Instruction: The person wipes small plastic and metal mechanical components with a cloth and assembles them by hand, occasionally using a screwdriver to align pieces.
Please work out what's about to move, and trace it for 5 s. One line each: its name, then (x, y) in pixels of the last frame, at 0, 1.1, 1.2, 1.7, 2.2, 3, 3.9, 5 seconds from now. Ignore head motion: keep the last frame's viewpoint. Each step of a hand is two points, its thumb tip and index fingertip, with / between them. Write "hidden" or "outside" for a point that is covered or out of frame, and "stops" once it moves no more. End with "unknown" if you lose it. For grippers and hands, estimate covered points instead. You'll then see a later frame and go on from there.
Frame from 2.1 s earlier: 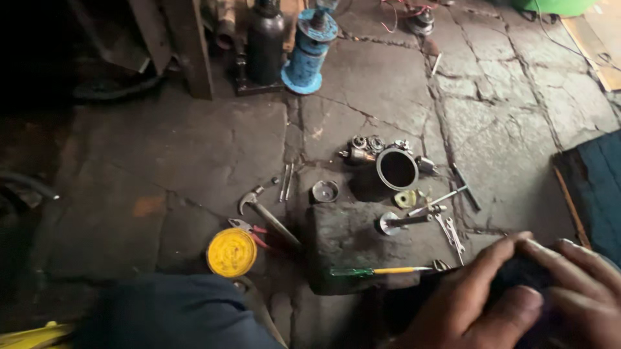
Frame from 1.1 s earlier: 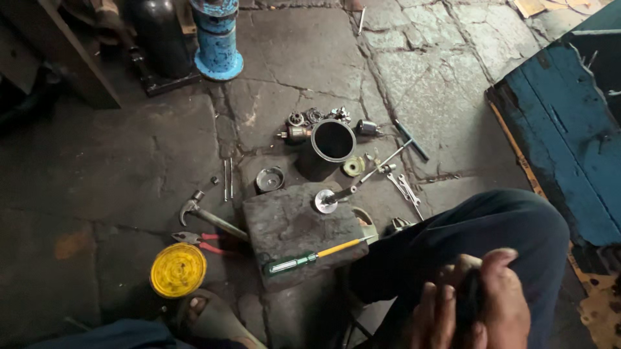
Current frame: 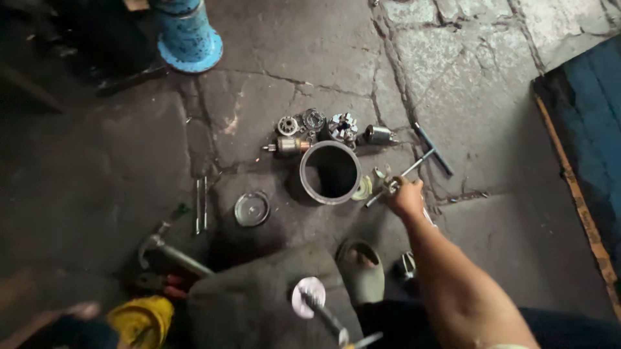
dark blue cloth: (60, 334) (283, 244) (286, 241) (258, 278) outside outside outside hidden
cream plastic fork lever: (384, 175) (381, 227) (373, 231) (340, 195) (274, 183) (312, 216) (303, 243) outside
metal plunger with spring: (394, 187) (376, 294) (369, 298) (332, 252) (303, 252) (345, 230) (356, 267) outside
left hand: (180, 284)/(157, 261) (266, 228)/(290, 204) (289, 224)/(306, 192) (233, 186)/(265, 206) (295, 217)/(303, 203) (293, 248)/(298, 219) (295, 274)/(283, 311) outside
right hand: (387, 193)/(392, 184) (413, 232)/(375, 246) (401, 240)/(368, 247) (357, 222)/(327, 210) (315, 211)/(295, 201) (332, 236)/(344, 208) (338, 236)/(353, 237) (503, 317)/(507, 259)

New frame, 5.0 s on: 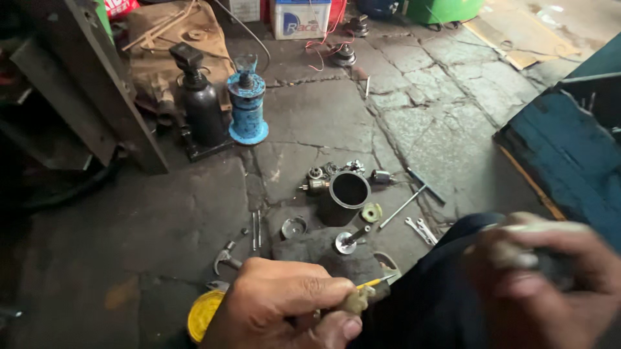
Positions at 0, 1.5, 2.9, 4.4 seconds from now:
dark blue cloth: hidden (314, 282) (378, 289) (354, 235)
cream plastic fork lever: (357, 301) (271, 194) (292, 253) (306, 233)
metal plunger with spring: (539, 264) hidden (345, 293) (319, 267)
left hand: (349, 324)/(351, 294) (272, 197)/(268, 177) (327, 266)/(332, 259) (317, 237)/(323, 221)
right hand: (508, 275)/(509, 236) (334, 273)/(317, 240) (350, 283)/(338, 276) (379, 226)/(358, 193)

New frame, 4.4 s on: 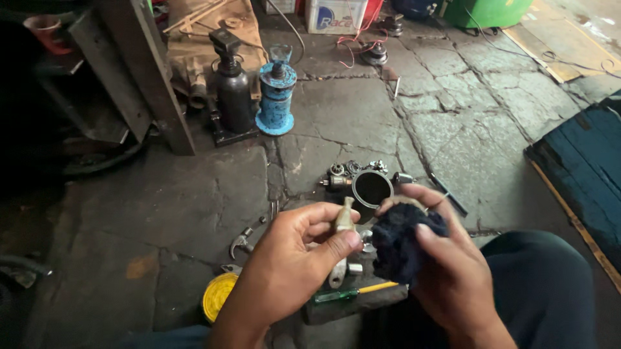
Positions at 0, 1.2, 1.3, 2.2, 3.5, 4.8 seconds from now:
dark blue cloth: (402, 240) (412, 249) (394, 246) (439, 246) (434, 266) (475, 254)
cream plastic fork lever: (343, 233) (374, 260) (377, 262) (391, 247) (390, 230) (452, 192)
left hand: (354, 238)/(360, 223) (400, 275)/(393, 270) (399, 269)/(387, 257) (390, 266)/(379, 233) (392, 265)/(379, 208) (342, 201)/(353, 205)
right hand: (422, 235)/(400, 198) (428, 230)/(413, 223) (396, 231)/(386, 235) (460, 209)/(435, 219) (437, 221)/(424, 230) (487, 217)/(477, 221)

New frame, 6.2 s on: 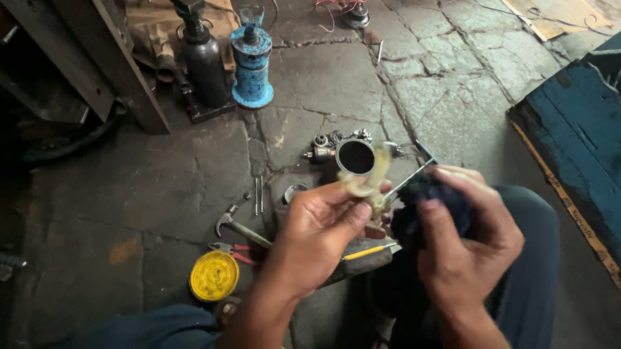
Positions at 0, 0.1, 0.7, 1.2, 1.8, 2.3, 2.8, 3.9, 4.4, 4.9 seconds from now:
dark blue cloth: (427, 211) (406, 208) (409, 205) (405, 217) (482, 182) (404, 175) (419, 210) (402, 210) (418, 198) (512, 195)
cream plastic fork lever: (372, 189) (373, 172) (375, 184) (390, 193) (384, 204) (391, 202) (391, 196) (391, 209) (401, 214) (392, 203)
left hand: (367, 207)/(381, 187) (369, 205)/(384, 194) (369, 205)/(381, 198) (377, 210)/(389, 192) (380, 216)/(376, 199) (389, 214)/(385, 200) (386, 208)/(380, 192) (388, 219)/(386, 198) (400, 225)/(395, 203) (386, 212)/(386, 186)
right hand: (419, 194)/(433, 182) (403, 199)/(412, 182) (398, 188)/(408, 172) (396, 198)/(403, 182) (477, 173)/(476, 156) (413, 164)/(414, 159) (394, 193)/(400, 174) (412, 178)/(394, 177) (445, 166)/(429, 175) (556, 157)/(526, 161)

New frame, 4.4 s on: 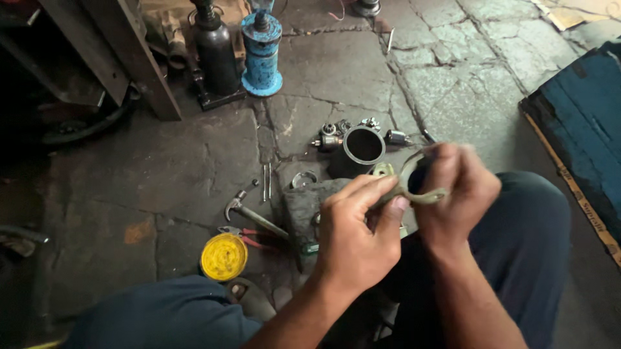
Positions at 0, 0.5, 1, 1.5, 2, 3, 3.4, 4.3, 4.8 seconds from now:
dark blue cloth: (421, 176) (515, 173) (420, 200) (406, 208) (446, 196) (430, 170) (422, 183) (397, 191) (436, 211)
cream plastic fork lever: (405, 188) (395, 176) (396, 177) (371, 164) (374, 172) (363, 156) (363, 155) (356, 162) (385, 175)
left hand: (403, 198)/(398, 178) (390, 186)/(390, 160) (393, 187)/(389, 157) (382, 181)/(379, 152) (373, 174)/(378, 154) (359, 156)/(361, 148) (357, 155)/(362, 150) (347, 154)/(358, 161) (381, 188)/(390, 168)
right hand: (448, 144)/(433, 154) (559, 135)/(529, 139) (440, 180)/(415, 167) (394, 215)/(400, 195) (461, 184)/(454, 160) (471, 146)/(451, 132) (437, 160)/(440, 148) (402, 158)/(400, 158) (425, 195)/(434, 177)

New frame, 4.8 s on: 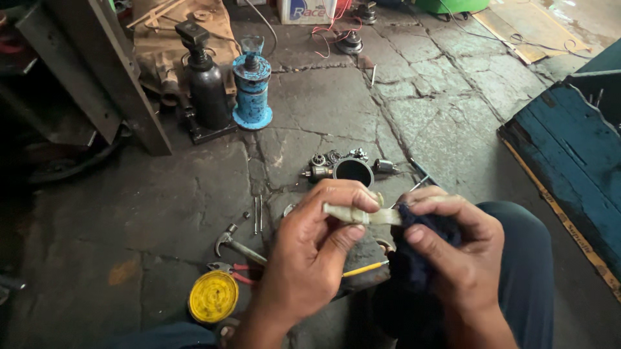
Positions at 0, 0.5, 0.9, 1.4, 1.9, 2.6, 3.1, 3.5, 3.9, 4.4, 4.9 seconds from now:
dark blue cloth: (419, 247) (393, 237) (374, 230) (405, 237) (397, 241) (402, 242) (403, 241) (389, 246) (390, 241) (405, 236) (420, 230)
cream plastic fork lever: (367, 215) (351, 217) (348, 202) (346, 200) (352, 210) (367, 216) (355, 205) (343, 208) (356, 220) (407, 255) (350, 201)
left hand: (364, 228)/(371, 209) (348, 220)/(356, 197) (336, 206)/(333, 186) (334, 201)/(333, 184) (342, 208)/(345, 191) (354, 220)/(364, 199) (344, 210)/(351, 185) (344, 210)/(346, 189) (348, 213)/(359, 206) (394, 247)/(406, 220) (341, 201)/(345, 197)
right hand: (408, 231)/(415, 213) (378, 225)/(369, 205) (382, 204)/(382, 187) (409, 212)/(406, 196) (383, 210)/(382, 208) (383, 212)/(388, 214) (382, 219)/(382, 208) (380, 221)/(381, 217) (388, 218)/(391, 217) (393, 216)/(389, 218) (427, 198)/(423, 191)

